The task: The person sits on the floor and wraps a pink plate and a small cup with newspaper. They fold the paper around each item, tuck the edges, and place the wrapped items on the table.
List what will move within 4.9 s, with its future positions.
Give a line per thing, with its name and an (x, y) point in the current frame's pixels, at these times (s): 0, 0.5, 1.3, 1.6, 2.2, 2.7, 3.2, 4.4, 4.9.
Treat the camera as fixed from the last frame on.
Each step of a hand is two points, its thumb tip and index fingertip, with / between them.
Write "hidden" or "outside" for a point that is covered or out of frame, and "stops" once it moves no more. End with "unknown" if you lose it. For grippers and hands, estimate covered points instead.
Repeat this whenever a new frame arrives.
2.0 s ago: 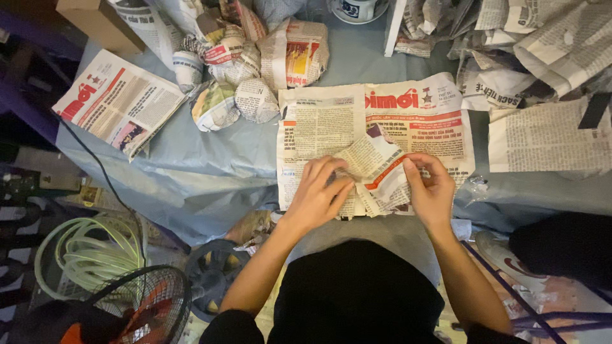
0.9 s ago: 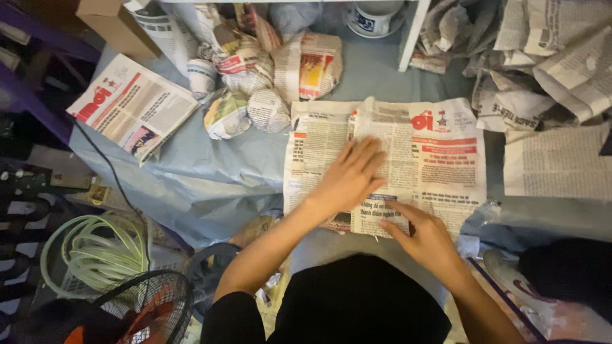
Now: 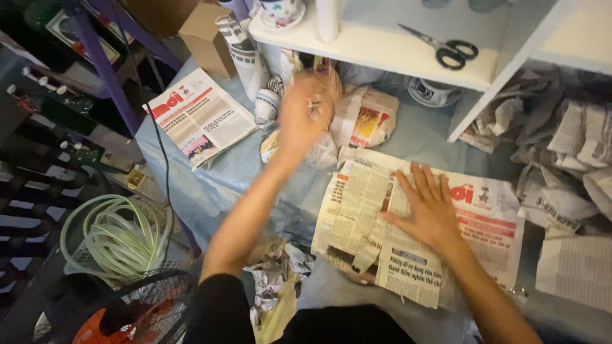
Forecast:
large newspaper sheet with red masthead: (417, 226) (417, 226) (417, 226) (417, 226) (418, 226) (435, 189) (426, 195) (422, 229) (388, 214)
narrow torn newspaper strip: (413, 239) (413, 239) (413, 239) (413, 239) (412, 239) (420, 211) (415, 209) (409, 233) (373, 230)
small white cup: (280, 9) (279, 3) (398, 226) (403, 238) (406, 235) (410, 227) hidden (399, 259) hidden
left hand: (329, 100)/(324, 91) (287, 18)/(272, 8) (383, 254)/(384, 240) (390, 269)/(388, 249) (388, 270)/(399, 252) (391, 237)/(402, 212) (321, 290)/(331, 292) (385, 268)/(395, 256) (378, 265)/(391, 255)
right hand: (384, 216)/(401, 172) (385, 227)/(404, 184) (448, 257)/(455, 249) outside (383, 304)/(388, 282) (389, 270)/(395, 257) (395, 266)/(393, 253) (395, 271)/(401, 258) (398, 267)/(424, 241)

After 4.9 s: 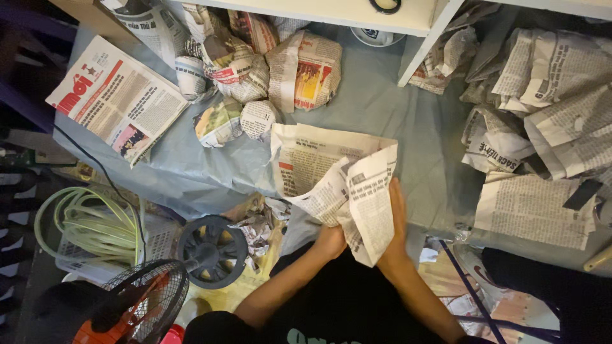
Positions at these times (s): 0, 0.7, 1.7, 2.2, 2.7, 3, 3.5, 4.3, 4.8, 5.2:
large newspaper sheet with red masthead: (339, 186) (344, 179) (374, 189) (367, 202) (365, 205) (378, 184) (363, 219) (350, 229) (355, 223) (340, 181)
left hand: (350, 210)/(361, 198) (360, 228)/(365, 198) (358, 234)/(368, 223) (350, 212)/(358, 192) (343, 202)/(357, 199) (325, 192)/(339, 169) (332, 205)/(342, 217) (328, 212)/(337, 224) (333, 198)/(346, 213) (334, 177)/(333, 180)
right hand: (364, 214)/(387, 185) (338, 238)/(363, 197) (376, 232)/(373, 211) (363, 254)/(365, 229) (367, 237)/(360, 232) (375, 221)/(376, 213) (363, 240)/(363, 234) (345, 246)/(360, 225) (358, 226)/(367, 224) (365, 156)/(359, 173)

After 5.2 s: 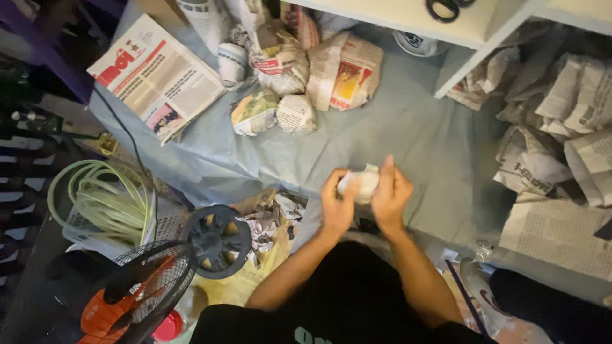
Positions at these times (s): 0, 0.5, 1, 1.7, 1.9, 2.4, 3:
large newspaper sheet with red masthead: (361, 184) (306, 125) (295, 117) (285, 113) stops
crumpled newspaper piece: (490, 72) (490, 72) (490, 72) (490, 72) (490, 72) (490, 72) (507, 79)
left hand: (353, 180)/(351, 183) (313, 135)/(293, 116) (300, 123)/(288, 114) (314, 170)/(294, 153) (374, 192)/(375, 178) (374, 176)/(375, 170) (373, 178)/(374, 170)
right hand: (387, 163)/(378, 180) (306, 101)/(320, 113) (305, 93)/(311, 93) unknown

